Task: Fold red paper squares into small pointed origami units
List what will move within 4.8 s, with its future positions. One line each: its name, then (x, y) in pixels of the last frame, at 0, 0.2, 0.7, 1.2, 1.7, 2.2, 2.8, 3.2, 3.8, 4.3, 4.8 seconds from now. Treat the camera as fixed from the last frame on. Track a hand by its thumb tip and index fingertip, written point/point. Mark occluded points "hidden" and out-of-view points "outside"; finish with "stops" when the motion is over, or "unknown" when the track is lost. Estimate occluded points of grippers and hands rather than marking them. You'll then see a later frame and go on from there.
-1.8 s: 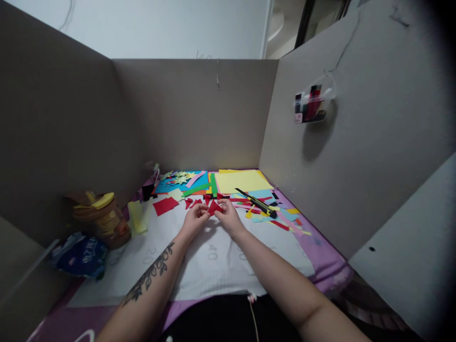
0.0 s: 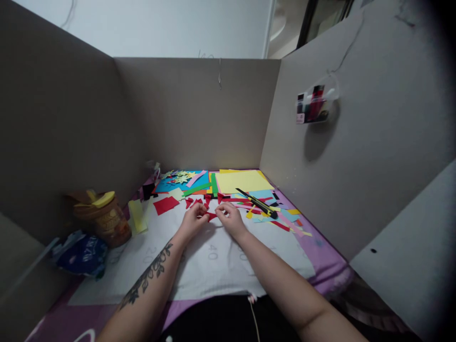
red paper origami unit: (212, 216) (212, 217) (203, 207) (212, 211) (214, 215) (210, 208) (213, 215) stops
left hand: (209, 215)/(207, 214) (211, 217)/(207, 216) (200, 208)/(197, 206) (207, 214)/(209, 210) (212, 217)/(214, 216) (210, 213)/(207, 213) (212, 218)/(214, 215) (213, 215)/(214, 217) stops
right hand: (218, 211)/(217, 214) (215, 214)/(213, 218) (223, 208)/(221, 210) (219, 212)/(215, 203) (216, 211)/(218, 213) (217, 209)/(217, 208) (216, 213)/(215, 213) stops

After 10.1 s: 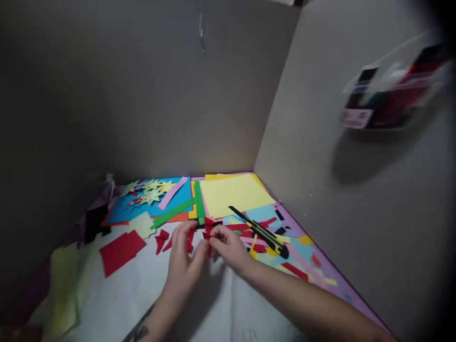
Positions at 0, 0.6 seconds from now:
left hand: (199, 237)/(196, 228) (206, 241)/(205, 251)
right hand: (209, 239)/(212, 239) (208, 245)/(211, 251)

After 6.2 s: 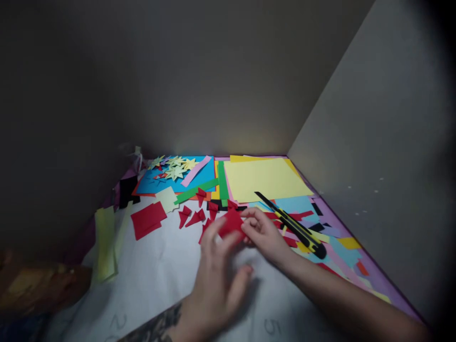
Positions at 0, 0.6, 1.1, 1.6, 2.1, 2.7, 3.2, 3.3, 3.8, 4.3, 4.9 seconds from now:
red paper square: (232, 224) (229, 259) (226, 247) (231, 243) stops
left hand: (232, 258)/(216, 229) (226, 253)/(226, 260) (225, 246)/(222, 236) (216, 256)/(226, 245) (223, 252)/(228, 248) (224, 249)/(225, 257) (223, 246)/(213, 259) (223, 246)/(212, 260) (222, 246)/(210, 261) (223, 245)/(210, 259) (225, 249)/(216, 260)
right hand: (240, 223)/(240, 218) (245, 248)/(236, 247) (244, 251)/(235, 252) (251, 245)/(240, 245) (240, 245)/(244, 247) (238, 240)/(244, 245) (237, 239)/(245, 244) (237, 239)/(245, 245) (236, 239)/(244, 243) (236, 239)/(245, 238) (238, 236)/(249, 236)

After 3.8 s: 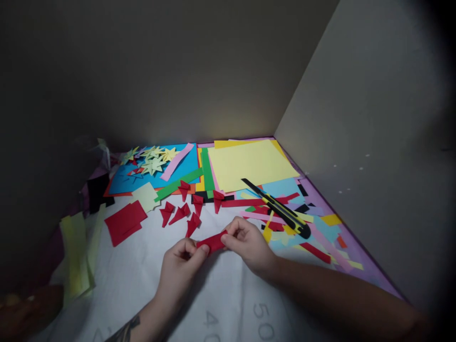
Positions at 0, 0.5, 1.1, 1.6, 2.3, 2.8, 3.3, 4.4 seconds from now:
red paper square: (213, 242) (212, 243) (214, 240) (214, 240) (213, 241) (216, 244) (219, 239) (226, 257)
left hand: (206, 245)/(195, 262) (207, 244)/(195, 261) (209, 248)/(200, 260) (209, 246)/(198, 258) (208, 247)/(196, 259) (217, 256)/(213, 253) (218, 253)/(214, 249) (233, 278)/(221, 266)
right hand: (221, 236)/(230, 238) (220, 236)/(231, 233) (223, 232)/(234, 230) (223, 233)/(234, 231) (223, 234)/(233, 232) (223, 233)/(232, 231) (217, 253)/(223, 229) (253, 242)/(256, 230)

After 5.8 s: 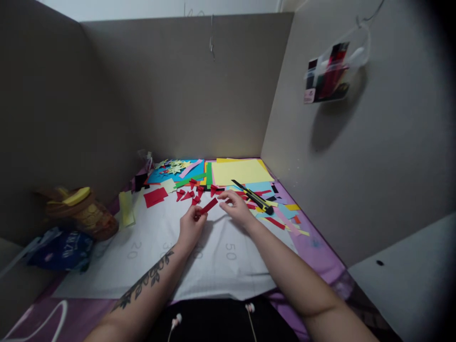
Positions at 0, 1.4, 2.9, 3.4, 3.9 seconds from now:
left hand: (205, 214)/(204, 214) (200, 213)/(198, 211) (205, 226)/(214, 223) stops
right hand: (222, 202)/(220, 199) (214, 218)/(211, 221) (216, 210)/(216, 214) stops

